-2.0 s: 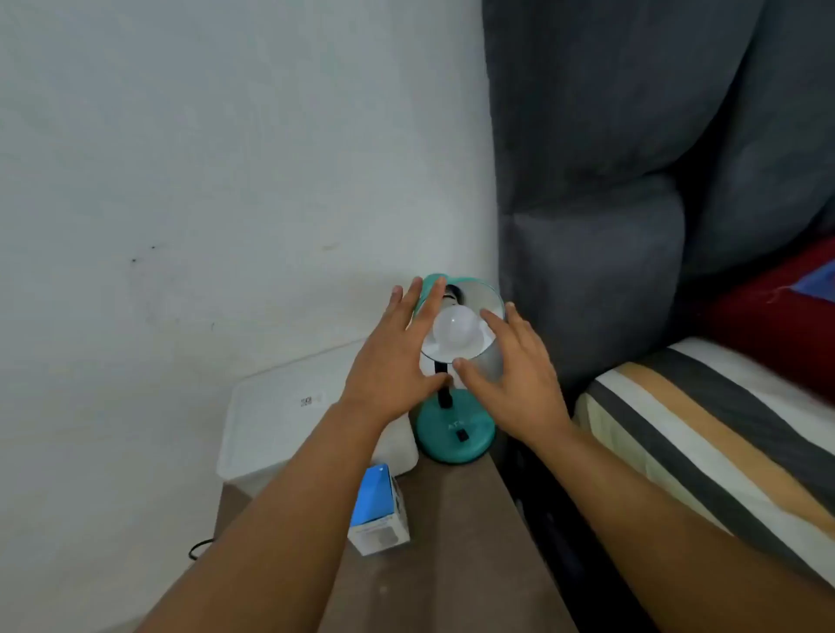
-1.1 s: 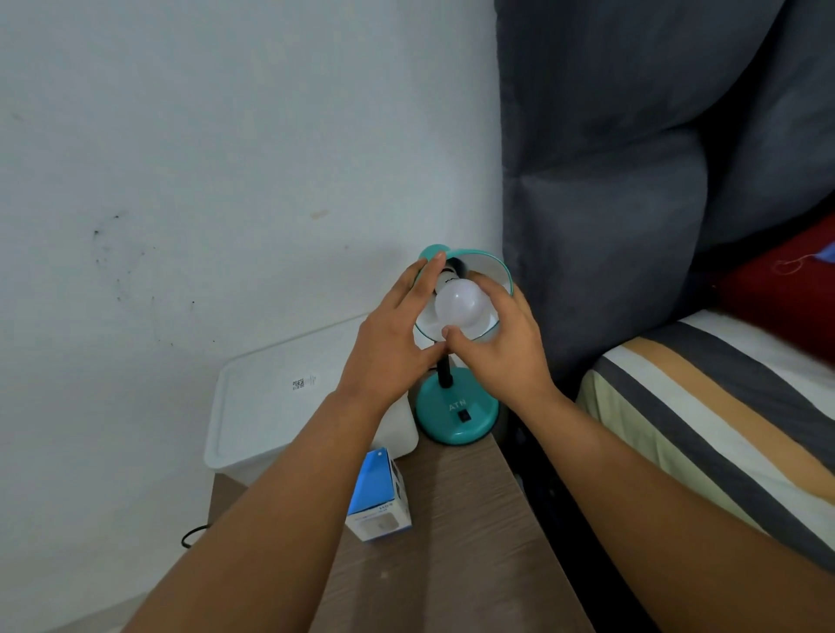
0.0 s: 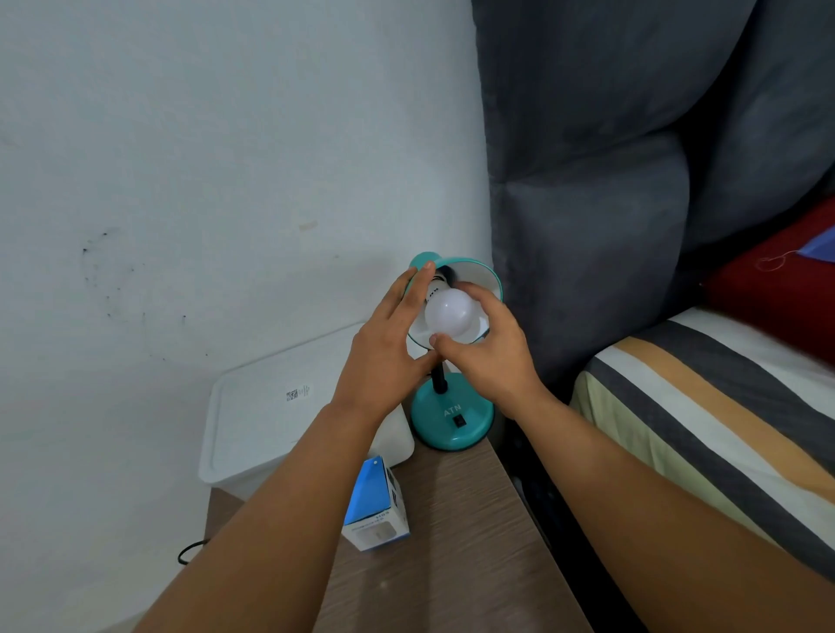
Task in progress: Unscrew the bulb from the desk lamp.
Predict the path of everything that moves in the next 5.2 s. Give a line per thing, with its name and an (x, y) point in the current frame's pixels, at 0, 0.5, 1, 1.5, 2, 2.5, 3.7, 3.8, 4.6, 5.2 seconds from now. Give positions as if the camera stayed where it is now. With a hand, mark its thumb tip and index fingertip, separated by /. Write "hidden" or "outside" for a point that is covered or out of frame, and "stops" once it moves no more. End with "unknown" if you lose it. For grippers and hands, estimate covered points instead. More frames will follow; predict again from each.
right hand: (432, 337)/(455, 288) (432, 325)/(462, 290) (424, 327)/(461, 293) (428, 323)/(463, 293) (428, 320)/(459, 295) (428, 327)/(460, 293) (427, 317)/(459, 299) (426, 321)/(456, 301) (428, 323)/(459, 305) (431, 330)/(463, 303)

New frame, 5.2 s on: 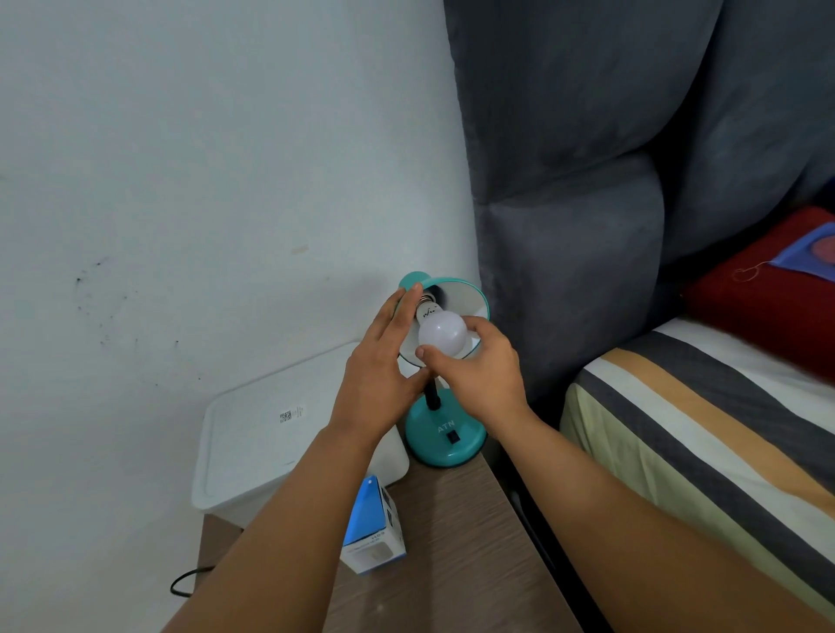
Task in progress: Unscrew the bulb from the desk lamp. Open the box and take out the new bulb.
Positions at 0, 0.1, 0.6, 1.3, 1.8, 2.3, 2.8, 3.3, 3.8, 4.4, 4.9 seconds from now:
white light bulb: (442, 330) (443, 330) (443, 332) (449, 336) (466, 349) (485, 446) (474, 550) (442, 535) (439, 534) (437, 536) (417, 560)
left hand: (436, 366)/(413, 283) (436, 364)/(413, 283) (432, 364)/(413, 284) (432, 364)/(417, 284) (440, 377)/(410, 280) (429, 458)/(381, 388) (455, 624)/(415, 555) (462, 619)/(411, 553) (463, 621)/(412, 553) (461, 621)/(410, 555) (411, 614)/(349, 576)
right hand: (420, 348)/(452, 321) (418, 346)/(452, 320) (413, 351)/(450, 322) (416, 351)/(453, 320) (442, 358)/(474, 322) (464, 442)/(490, 398) (465, 546)/(485, 499) (440, 545)/(461, 498) (434, 541)/(465, 495) (435, 543)/(466, 494) (404, 539)/(416, 490)

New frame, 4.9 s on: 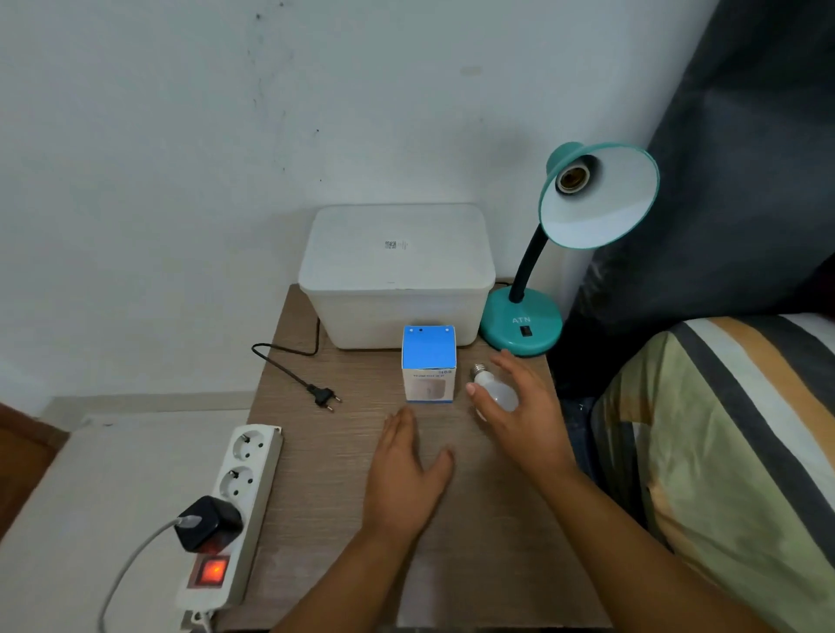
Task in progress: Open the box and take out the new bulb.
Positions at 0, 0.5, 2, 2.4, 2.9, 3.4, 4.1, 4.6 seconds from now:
blue and white bulb box: (429, 363) (433, 357) (430, 357) (429, 357) (429, 352) (430, 347) stops
left hand: (449, 443)/(403, 397) (462, 370)/(409, 347) (459, 364)/(410, 339) (462, 367)/(411, 338) (461, 372)/(405, 341) (460, 373)/(408, 344) (445, 368)/(402, 299) (449, 371)/(403, 293)
right hand: (469, 384)/(489, 353) (458, 357)/(454, 341) (441, 356)/(445, 327) (436, 356)/(439, 330) (444, 311)/(446, 285) (456, 295)/(452, 279) (452, 295)/(450, 279) (451, 307)/(458, 277)

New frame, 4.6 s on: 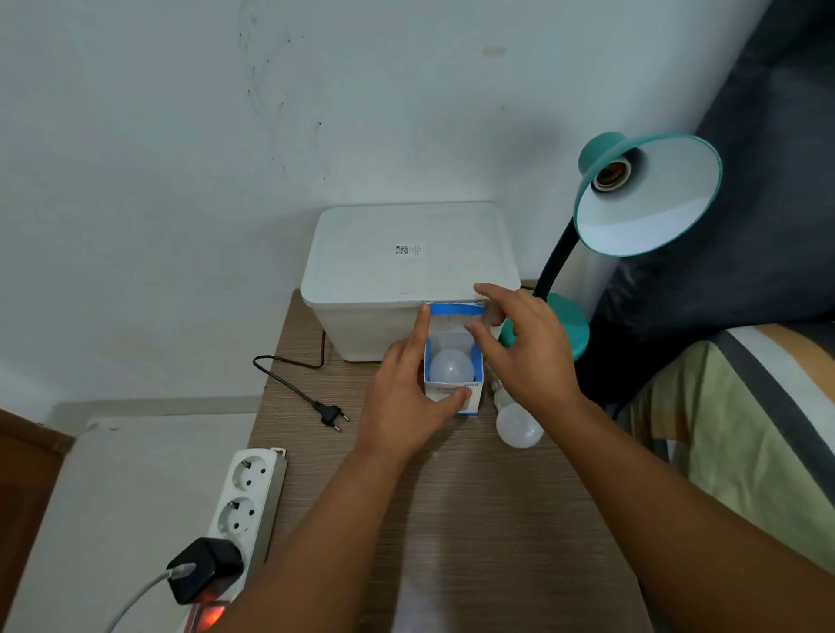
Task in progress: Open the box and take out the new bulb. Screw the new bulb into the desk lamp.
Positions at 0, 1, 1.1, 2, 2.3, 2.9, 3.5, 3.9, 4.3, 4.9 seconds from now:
blue and white bulb box: (454, 365) (452, 365) (452, 365) (452, 365) (457, 371) (457, 371) (467, 376) stops
white light bulb: (450, 367) (450, 364) (449, 364) (492, 366) (541, 372) (571, 366) (660, 334) (700, 268) (665, 233) (645, 209)
left hand: (468, 391)/(417, 306) (470, 388)/(419, 307) (470, 390)/(420, 307) (469, 388)/(421, 307) (461, 389)/(440, 327) (463, 388)/(443, 355) (492, 369)/(470, 319) (591, 296)/(583, 174) (601, 257)/(643, 113) (597, 245)/(635, 124)
right hand: (471, 321)/(479, 287) (429, 373)/(467, 369) (430, 375)/(465, 369) (482, 359)/(482, 350) (544, 370)/(531, 353) (585, 374)/(586, 336) (620, 364)/(687, 305) (658, 300)/(740, 233) (635, 254)/(703, 198) (607, 230)/(672, 187)

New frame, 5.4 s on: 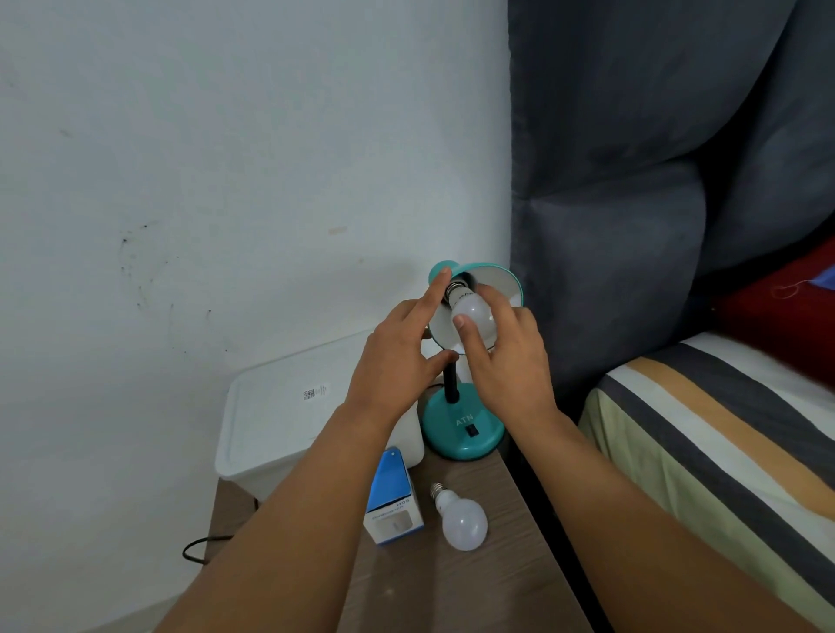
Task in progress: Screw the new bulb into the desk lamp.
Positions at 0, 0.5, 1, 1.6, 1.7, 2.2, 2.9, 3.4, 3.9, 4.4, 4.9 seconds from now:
right hand: (462, 314)/(480, 284) (461, 327)/(490, 295) (463, 337)/(494, 299) (482, 312)/(504, 290) (476, 316)/(500, 281) (464, 333)/(505, 287) (464, 335)/(494, 295) (468, 325)/(501, 304) (465, 329)/(507, 292) (462, 335)/(497, 293) (465, 325)/(496, 298)

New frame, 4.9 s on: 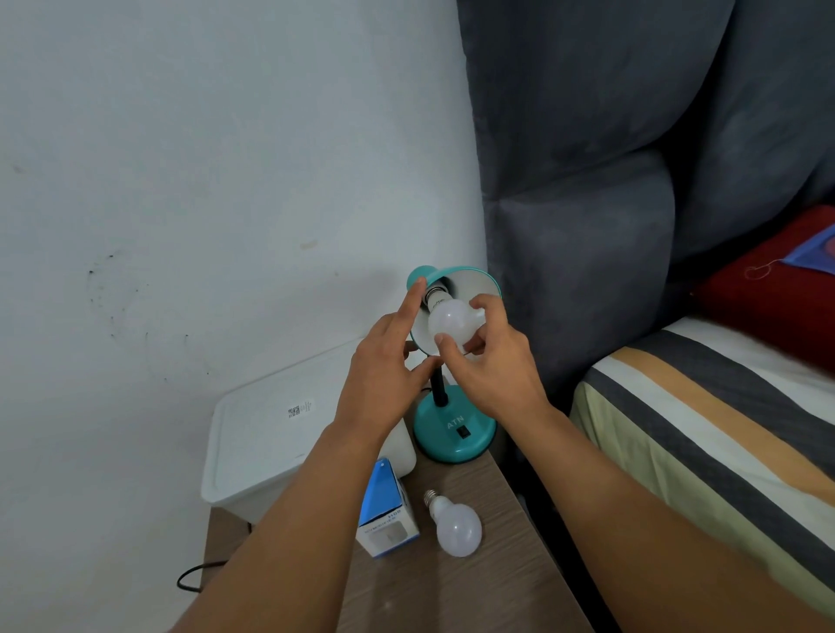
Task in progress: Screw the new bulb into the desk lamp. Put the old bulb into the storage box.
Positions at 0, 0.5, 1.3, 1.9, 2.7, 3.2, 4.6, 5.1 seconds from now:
left hand: (441, 356)/(417, 275) (442, 357)/(418, 277) (443, 358)/(419, 276) (442, 356)/(418, 277) (442, 356)/(415, 277) (443, 357)/(414, 278) (398, 384)/(359, 318) (259, 496)/(224, 444)
right hand: (441, 331)/(471, 301) (444, 325)/(476, 303) (445, 320)/(476, 305) (439, 343)/(476, 294) (439, 340)/(473, 299) (440, 336)/(473, 299) (454, 371)/(483, 323) (381, 473)/(400, 416)

